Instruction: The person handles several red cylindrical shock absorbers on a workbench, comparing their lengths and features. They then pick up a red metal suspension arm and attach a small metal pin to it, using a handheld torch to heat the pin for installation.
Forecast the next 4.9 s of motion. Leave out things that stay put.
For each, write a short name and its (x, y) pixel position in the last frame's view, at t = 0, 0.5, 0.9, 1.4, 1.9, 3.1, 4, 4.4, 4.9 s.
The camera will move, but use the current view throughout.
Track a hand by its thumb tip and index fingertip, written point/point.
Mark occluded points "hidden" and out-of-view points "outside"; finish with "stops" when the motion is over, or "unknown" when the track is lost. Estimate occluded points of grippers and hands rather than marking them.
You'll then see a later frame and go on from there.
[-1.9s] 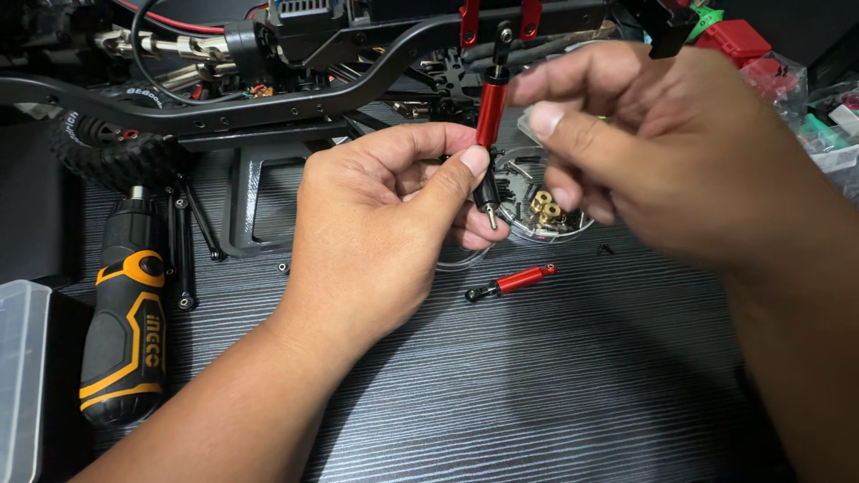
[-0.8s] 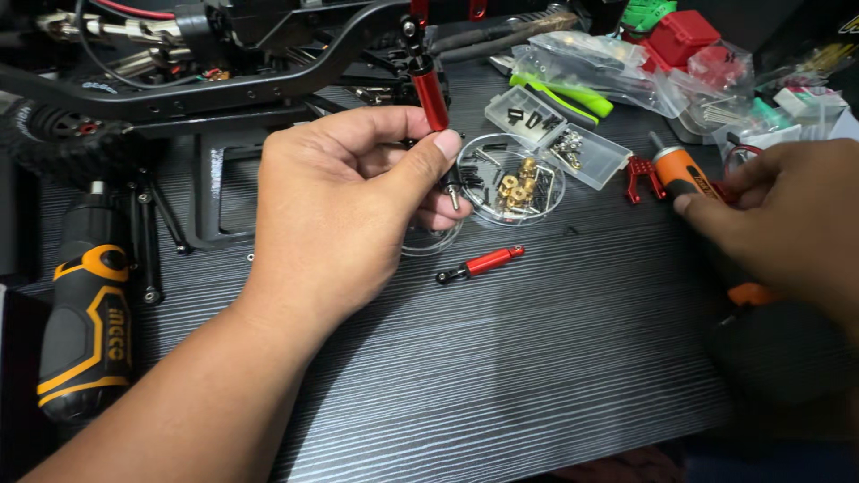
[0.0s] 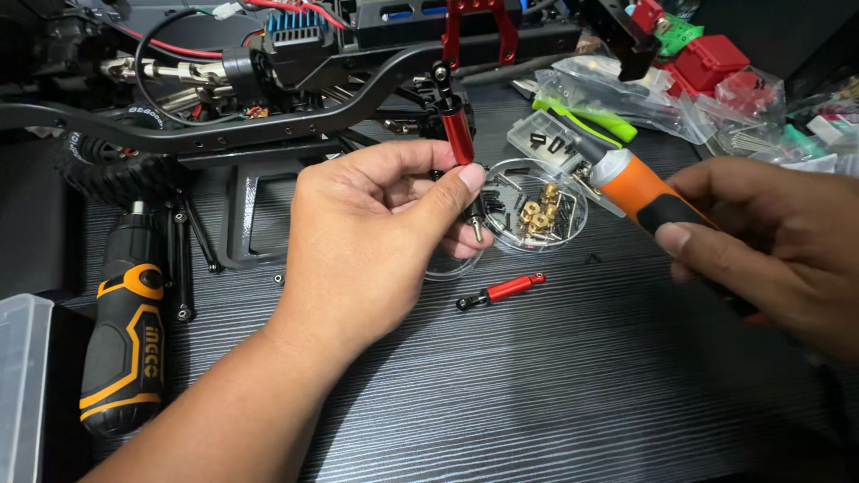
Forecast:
orange and black TaskTool electric screwdriver: (671, 225) (666, 197) (674, 201) (638, 205) (656, 201) (647, 187) (642, 186) (642, 184) (644, 167)
right hand: (671, 236)/(664, 210) (688, 240)/(657, 166) (696, 184)/(638, 192) (671, 215)/(630, 202) (700, 210)/(665, 181) (677, 188)/(642, 161) (674, 187)/(641, 161) (675, 189)/(642, 162) (664, 175)/(658, 138)

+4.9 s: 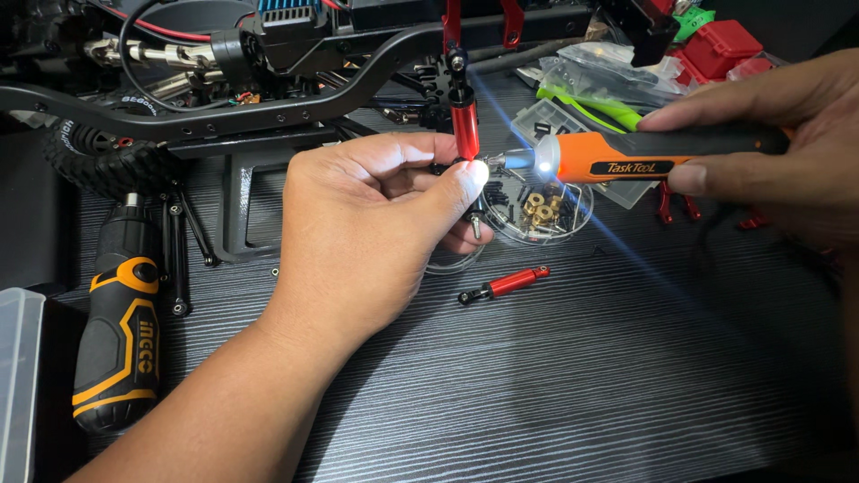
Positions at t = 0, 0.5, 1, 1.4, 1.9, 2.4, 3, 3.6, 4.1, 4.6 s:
red shock absorber with black axle end: (466, 130) (468, 131) (469, 133) (470, 133) (469, 133) (471, 133) (470, 134) (482, 124) stops

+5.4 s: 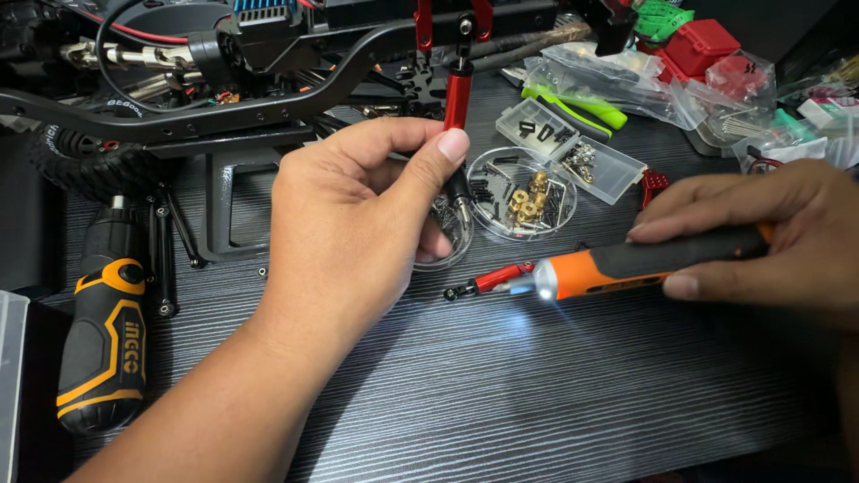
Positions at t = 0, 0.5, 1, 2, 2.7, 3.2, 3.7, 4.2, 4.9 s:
orange and black TaskTool electric screwdriver: (650, 263) (633, 283) (624, 282) (610, 266) stops
left hand: (458, 141)/(461, 138) (464, 148)/(467, 131) (459, 147)/(466, 131) (463, 147)/(468, 137) (466, 155)/(474, 142) (462, 148)/(472, 138) (464, 144)/(476, 132) (465, 143)/(479, 135) (466, 144)/(477, 127)
right hand: (672, 287)/(649, 243) (655, 313)/(628, 266) (638, 317)/(617, 265) (623, 297)/(629, 234) (619, 303)/(626, 230) (628, 291)/(634, 220) (623, 297)/(629, 228) (640, 284)/(644, 216) (556, 61)/outside

